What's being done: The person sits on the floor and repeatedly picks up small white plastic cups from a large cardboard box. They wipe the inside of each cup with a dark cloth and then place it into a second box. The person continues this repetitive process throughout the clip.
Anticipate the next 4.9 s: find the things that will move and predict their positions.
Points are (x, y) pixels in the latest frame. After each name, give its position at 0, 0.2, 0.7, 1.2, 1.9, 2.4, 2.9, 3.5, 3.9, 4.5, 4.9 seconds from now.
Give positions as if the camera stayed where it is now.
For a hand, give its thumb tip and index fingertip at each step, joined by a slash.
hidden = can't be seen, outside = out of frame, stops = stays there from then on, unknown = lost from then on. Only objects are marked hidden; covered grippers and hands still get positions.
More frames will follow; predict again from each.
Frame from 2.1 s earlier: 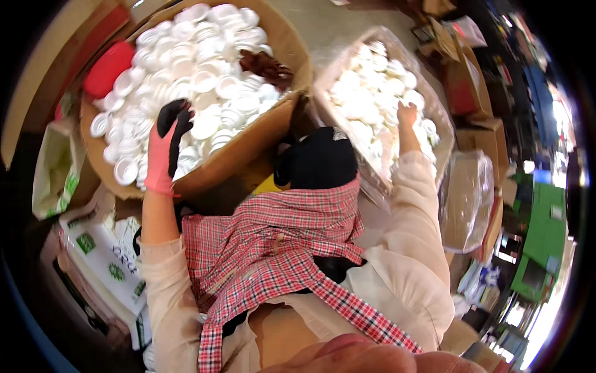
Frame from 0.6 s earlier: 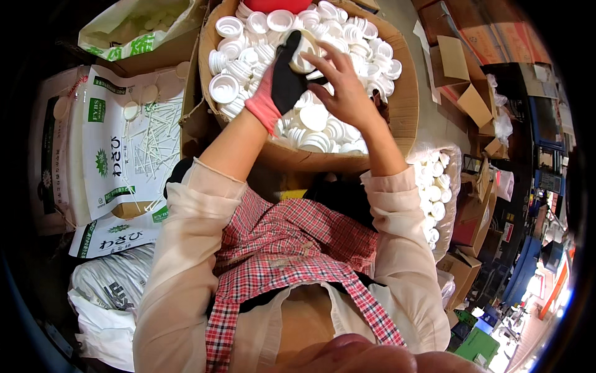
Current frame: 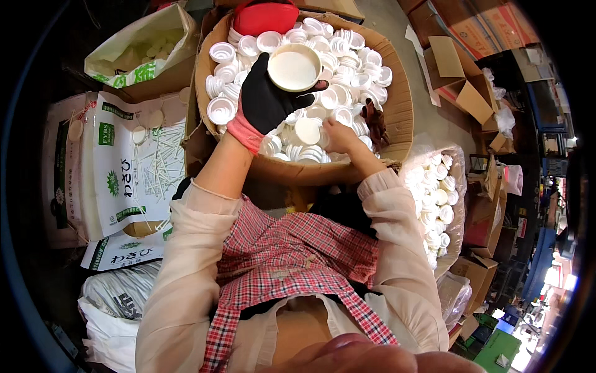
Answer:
shallow cream plastic cup: (294, 67) (302, 70) (319, 89) (325, 97) (326, 100) (337, 105) (327, 101) hidden hidden hidden hidden
white ribbed plastic cap: hidden (340, 102) (357, 101) (359, 109) (341, 104) (345, 109) (332, 110) hidden hidden hidden hidden
shallow cream plastic cup: hidden hidden hidden hidden hidden hidden hidden (275, 132) (275, 132) (300, 93) (288, 76)
left hand: (272, 53)/(305, 49) (286, 57)/(308, 44) (338, 113)/(333, 78) (337, 113)/(339, 83) (338, 118)/(339, 80) (353, 121)/(347, 83) (327, 113)/(328, 89) (305, 88)/(313, 83) (257, 55)/(270, 48) (295, 107)/(297, 72) (281, 84)/(293, 75)
right hand: (326, 142)/(325, 125) (338, 112)/(344, 98) (375, 106)/(360, 82) (348, 127)/(375, 91) (334, 126)/(354, 90) (389, 91)/(351, 86) (342, 105)/(334, 92) (431, 204)/(437, 211) (316, 123)/(316, 113) (292, 127)/(296, 111) (326, 157)/(322, 139)

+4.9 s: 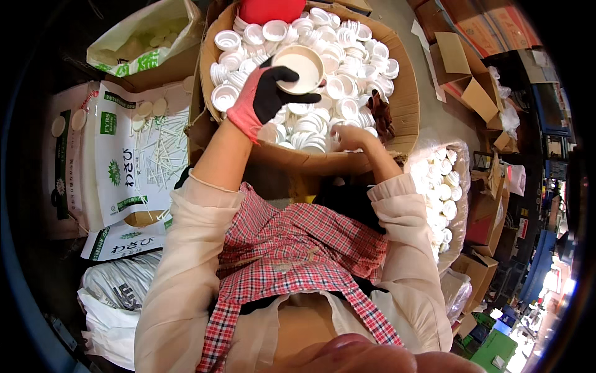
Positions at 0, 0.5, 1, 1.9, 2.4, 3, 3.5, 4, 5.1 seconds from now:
shallow cream plastic cup: (298, 69) (303, 70) (311, 80) (318, 88) (334, 102) (427, 177) hidden hidden hidden
white ribbed plastic cap: (333, 140) (340, 105) (355, 92) (340, 90) (354, 106) (435, 182) hidden hidden hidden
left hand: (293, 76)/(306, 68) (331, 84)/(321, 54) (340, 96)/(335, 68) (337, 102)/(338, 64) (361, 119)/(359, 76) (324, 89)/(336, 75) (300, 70)/(310, 61) (216, 40)/(227, 31) (136, 137)/(136, 133)
right hand: (334, 152)/(330, 133) (341, 117)/(339, 90) (354, 106)/(361, 74) (337, 115)/(353, 77) (385, 78)/(350, 81) (434, 179)/(442, 178) (428, 186)/(431, 183) (289, 65)/(295, 44) (300, 152)/(299, 148)

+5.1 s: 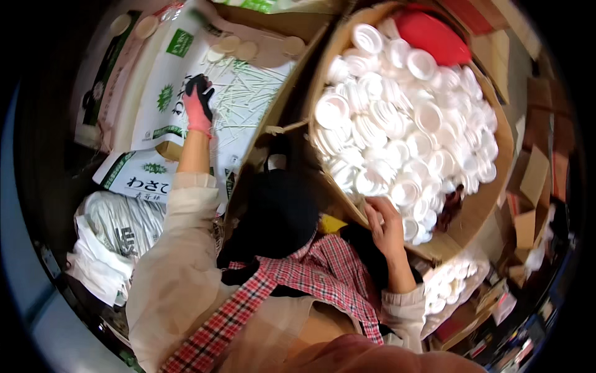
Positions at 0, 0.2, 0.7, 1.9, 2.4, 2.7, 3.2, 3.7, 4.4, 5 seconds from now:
dark brown cloth: (451, 208) (451, 208) (451, 208) (451, 208) (451, 208) (451, 208) (451, 208) (451, 208) (451, 208) (455, 187)
shallow cream plastic cup: (215, 53) (215, 53) (215, 53) (220, 68) (291, 54) (289, 58) hidden hidden hidden hidden
shallow cream plastic cup: (228, 44) (228, 44) (222, 45) (398, 155) (398, 155) (398, 155) (398, 155) (398, 155) hidden hidden
shallow cream plastic cup: (246, 50) (246, 50) (240, 52) (425, 144) (425, 144) (425, 144) (425, 144) (425, 144) hidden hidden
shallow cream plastic cup: (293, 46) (293, 46) (293, 46) (293, 46) (291, 46) (307, 52) (397, 163) stops
shallow cream plastic cup: (146, 27) (146, 27) (146, 27) (146, 27) (146, 27) (146, 27) (146, 27) (224, 65) hidden hidden
shallow cream plastic cup: (120, 24) (120, 24) (120, 24) (120, 24) (120, 24) (120, 24) (111, 31) (243, 17) hidden hidden
shallow cream plastic cup: hidden hidden hidden hidden hidden hidden hidden hidden (424, 150) (442, 153)
left hand: (197, 82)/(198, 76) (226, 79)/(217, 75) (248, 61)/(239, 46) (214, 69)/(212, 61) (285, 51)/(280, 44) (280, 73)/(265, 46) (132, 31)/(123, 26) (234, 47)/(238, 30) (417, 159)/(428, 146) (439, 176)/(461, 154)
right hand: (367, 202)/(367, 195) (373, 201)/(374, 196) (382, 202)/(382, 204) (382, 203)/(383, 204) (383, 204)/(384, 206) (385, 203)/(384, 205) (384, 199)/(383, 205) (378, 196)/(380, 201) (444, 173)/(442, 163) (459, 181)/(459, 177)

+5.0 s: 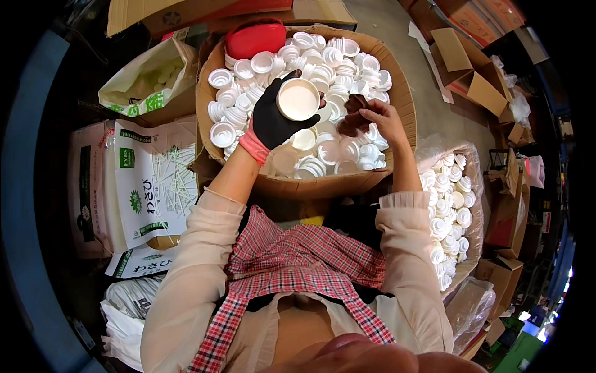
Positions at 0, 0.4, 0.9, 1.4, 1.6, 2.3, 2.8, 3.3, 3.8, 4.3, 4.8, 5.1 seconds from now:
dark brown cloth: (354, 116) (321, 132) (333, 128) (335, 137) (318, 117) (358, 138) (300, 134) (333, 146) (302, 147) (301, 147) (319, 137) (294, 156)
shallow cream plastic cup: (304, 140) (304, 140) (304, 140) (304, 140) (304, 140) (304, 140) (304, 140) (304, 140) (300, 110) (304, 120) (301, 127) (279, 116)
shallow cream plastic cup: (298, 99) (308, 114) (320, 123) (307, 110) (317, 137) hidden hidden hidden hidden hidden hidden hidden
shallow cream plastic cup: hidden hidden hidden hidden hidden (285, 133) (304, 117) (269, 131) hidden hidden hidden hidden
left hand: (312, 114)/(312, 87) (321, 130)/(321, 102) (320, 120)/(325, 101) (286, 96)/(306, 96) (291, 101)/(298, 93) (282, 131)/(274, 118) (287, 96)/(317, 103) (278, 115)/(273, 112) (267, 95)/(281, 92) (279, 98)/(321, 112) (307, 125)/(303, 107) (277, 108)/(283, 99)
right hand: (361, 111)/(360, 109) (316, 143)/(311, 134) (327, 120)/(340, 103) (346, 113)/(345, 101) (312, 134)/(318, 100) (355, 114)/(356, 108) (301, 148)/(298, 136) (327, 142)/(327, 136) (308, 142)/(302, 132) (292, 149)/(288, 139) (324, 119)/(328, 116) (294, 145)/(300, 140)

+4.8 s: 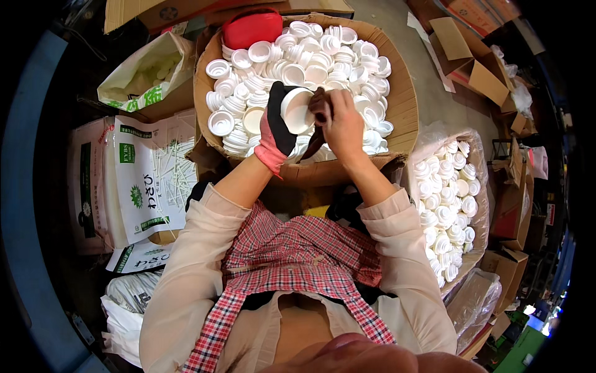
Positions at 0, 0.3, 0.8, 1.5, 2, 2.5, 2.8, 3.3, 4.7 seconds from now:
dark brown cloth: (318, 119) (294, 140) (294, 151) (300, 134) (292, 135) (321, 131) (318, 125) (299, 135) (313, 150)
shallow cream plastic cup: (299, 110) (277, 100) (256, 107) (254, 114) (252, 120) (252, 120) hidden hidden hidden
shallow cream plastic cup: hidden hidden (298, 116) (283, 105) (300, 103) (255, 147) (255, 147) hidden hidden
shallow cream plastic cup: hidden hidden hidden hidden hidden (287, 119) (282, 112) (274, 102) (273, 89)
left hand: (305, 108)/(300, 90) (274, 91)/(280, 83) (253, 102)/(250, 84) (281, 110)/(282, 87) (305, 125)/(310, 107) (243, 81)/(248, 78) (256, 86)/(264, 83) (265, 89)/(286, 80) (232, 67)/(286, 62)
right hand: (322, 102)/(326, 100) (293, 129)/(298, 124) (293, 139)/(292, 131) (302, 112)/(297, 97) (284, 121)/(282, 111) (325, 101)/(331, 82) (317, 99)/(315, 95) (302, 121)/(295, 110) (357, 95)/(354, 90)

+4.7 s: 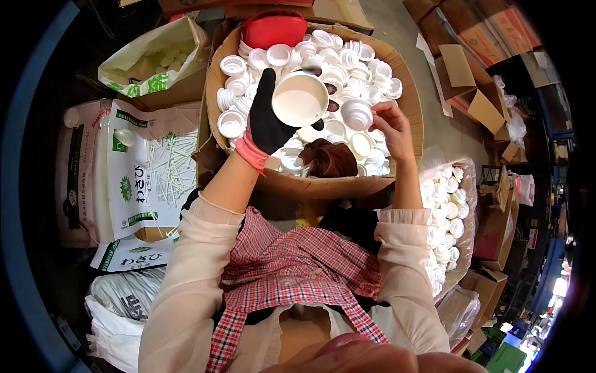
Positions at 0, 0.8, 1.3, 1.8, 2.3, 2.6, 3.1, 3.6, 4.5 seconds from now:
shallow cream plastic cup: (300, 99) (302, 94) (323, 109) (322, 127) (321, 128) (316, 129) (319, 128) (335, 131) (423, 220)
white ribbed plastic cap: (357, 115) (335, 157) (319, 160) (357, 134) (334, 131) (329, 132) (329, 131) (346, 137) (425, 221)
left hand: (267, 69)/(318, 74) (276, 75)/(321, 70) (320, 105)/(332, 85) (316, 99)/(343, 104) (314, 97)/(341, 112) (309, 98)/(336, 119) (316, 96)/(341, 116) (348, 154)/(351, 110) (330, 126)/(335, 119)
right hand: (375, 116)/(372, 110) (341, 178)/(339, 140) (323, 181)/(321, 142) (352, 160)/(370, 115) (340, 158)/(344, 122) (339, 156)/(341, 121) (340, 156)/(339, 122) (380, 111)/(344, 117) (425, 217)/(434, 218)

